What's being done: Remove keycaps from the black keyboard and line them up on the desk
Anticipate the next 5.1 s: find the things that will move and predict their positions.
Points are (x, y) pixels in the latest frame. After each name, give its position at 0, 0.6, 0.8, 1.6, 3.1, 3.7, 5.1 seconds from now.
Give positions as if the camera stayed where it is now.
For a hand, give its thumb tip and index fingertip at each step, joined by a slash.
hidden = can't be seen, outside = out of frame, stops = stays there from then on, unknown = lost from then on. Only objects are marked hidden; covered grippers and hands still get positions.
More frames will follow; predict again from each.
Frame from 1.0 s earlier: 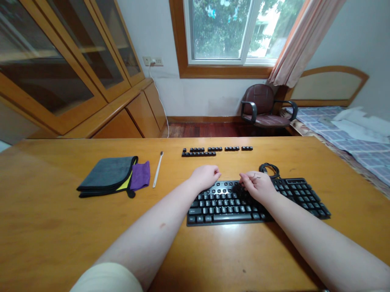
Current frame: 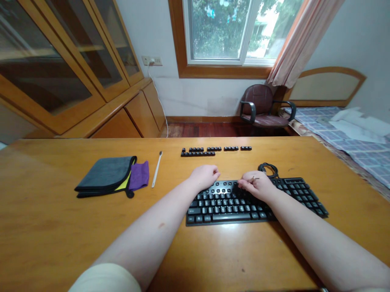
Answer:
wire keycap puller: (250, 180) (263, 173) (258, 170) (248, 174) (229, 136) (224, 150) (220, 149)
black keycap: (238, 190) (242, 183) (241, 180) (229, 178) (223, 141) (220, 154) (218, 153)
left hand: (219, 174)/(216, 176) (219, 174)/(216, 176) (219, 174)/(217, 176) (229, 183)/(230, 178) (220, 167)/(220, 167) (222, 171)/(223, 172) (222, 172)/(223, 172)
right hand: (238, 182)/(241, 190) (250, 170)/(244, 180) (252, 165)/(246, 175) (237, 177)/(233, 177) (225, 144)/(224, 140) (220, 156)/(221, 154) (220, 154)/(218, 153)

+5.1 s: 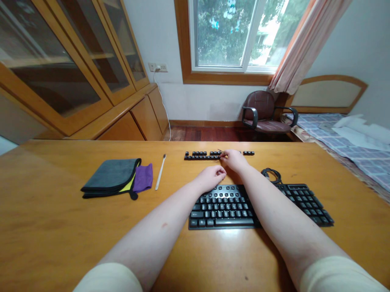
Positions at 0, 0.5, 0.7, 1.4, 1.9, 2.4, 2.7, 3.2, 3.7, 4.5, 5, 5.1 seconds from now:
wire keycap puller: (223, 153) (223, 153) (223, 153) (223, 153) (223, 153) (223, 153) (223, 153) (240, 143) (269, 173) (260, 178) (258, 180) (258, 182)
right hand: (222, 158)/(221, 158) (222, 158)/(221, 157) (222, 158)/(221, 157) (222, 158)/(220, 157) (222, 157)/(221, 157) (222, 158)/(220, 157) (222, 158)/(220, 157) (235, 141)/(232, 147) (261, 174)/(256, 185) (250, 176)/(249, 187) (247, 180)/(248, 190) (247, 183)/(248, 192)

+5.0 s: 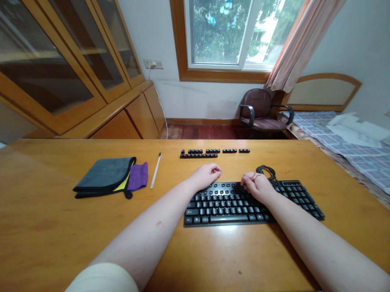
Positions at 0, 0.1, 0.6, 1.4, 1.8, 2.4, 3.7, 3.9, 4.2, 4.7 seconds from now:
wire keycap puller: (252, 178) (252, 179) (253, 184) (254, 183) (253, 181) (254, 178) (238, 148) (231, 146) (228, 144) (219, 155)
left hand: (221, 174)/(221, 174) (220, 174)/(221, 174) (220, 174)/(221, 174) (221, 174)/(221, 174) (221, 174)/(221, 174) (221, 175)/(222, 175) (219, 166)/(216, 159) (216, 163)/(215, 157) (215, 164)/(213, 159) (211, 162)/(209, 160)
right hand: (242, 178)/(243, 188) (242, 180)/(243, 189) (244, 182)/(244, 190) (241, 182)/(243, 190) (242, 178)/(244, 188) (242, 174)/(243, 186) (228, 140)/(223, 152) (221, 140)/(219, 151) (221, 136)/(219, 148) (211, 162)/(209, 158)

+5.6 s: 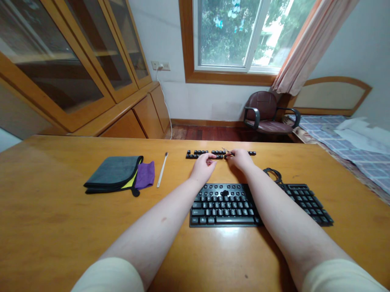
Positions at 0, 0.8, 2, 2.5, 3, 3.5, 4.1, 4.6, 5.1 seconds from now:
wire keycap puller: (230, 153) (244, 167) (262, 175) (260, 190) (257, 194) (256, 193) (272, 171) (268, 178) (270, 179)
black keycap: (225, 193) hidden (247, 177) (249, 192) (247, 196) (246, 198) hidden hidden hidden
left hand: (214, 162)/(215, 158) (215, 162)/(216, 158) (214, 162)/(216, 159) (214, 162)/(216, 159) (214, 162)/(216, 159) (214, 162)/(217, 159) (214, 162)/(217, 159) (231, 189)/(235, 181) (252, 230)/(257, 202)
right hand: (228, 157)/(227, 156) (233, 172)/(228, 172) (249, 181)/(244, 176) (255, 196)/(249, 192) (252, 199)/(247, 198) (249, 198)/(248, 200) (263, 173)/(262, 182) (254, 183)/(258, 185) (254, 186)/(259, 189)

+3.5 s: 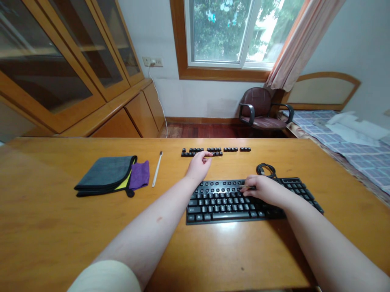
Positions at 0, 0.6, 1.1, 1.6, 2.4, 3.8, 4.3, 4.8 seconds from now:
wire keycap puller: (250, 188) (266, 166) (262, 173) (264, 174) (248, 183) (254, 174) (254, 173) (257, 181)
black keyboard: (252, 200) (252, 200) (252, 200) (252, 200) (243, 200) stops
left hand: (209, 159)/(212, 156) (209, 159)/(212, 156) (227, 186)/(231, 178) (247, 224)/(252, 197) (252, 222)/(250, 193) (238, 186)/(241, 181) (236, 182)/(239, 178) (235, 175)/(235, 174)
right hand: (244, 193)/(244, 195) (257, 169)/(256, 177) (248, 178)/(252, 180) (249, 182)/(253, 184) (239, 187)/(237, 188) (243, 175)/(240, 179) (244, 173)/(238, 176) (243, 182)/(239, 179)

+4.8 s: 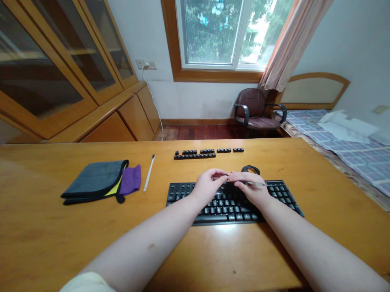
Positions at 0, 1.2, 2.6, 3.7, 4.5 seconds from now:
wire keycap puller: (248, 182) (241, 183) (220, 150) stops
black keycap: (226, 177) (228, 180) (218, 155) stops
left hand: (227, 177)/(227, 176) (227, 179)/(225, 174) (230, 187)/(233, 188) stops
right hand: (234, 184)/(230, 181) (229, 185)/(227, 177) (219, 156)/(220, 155) stops

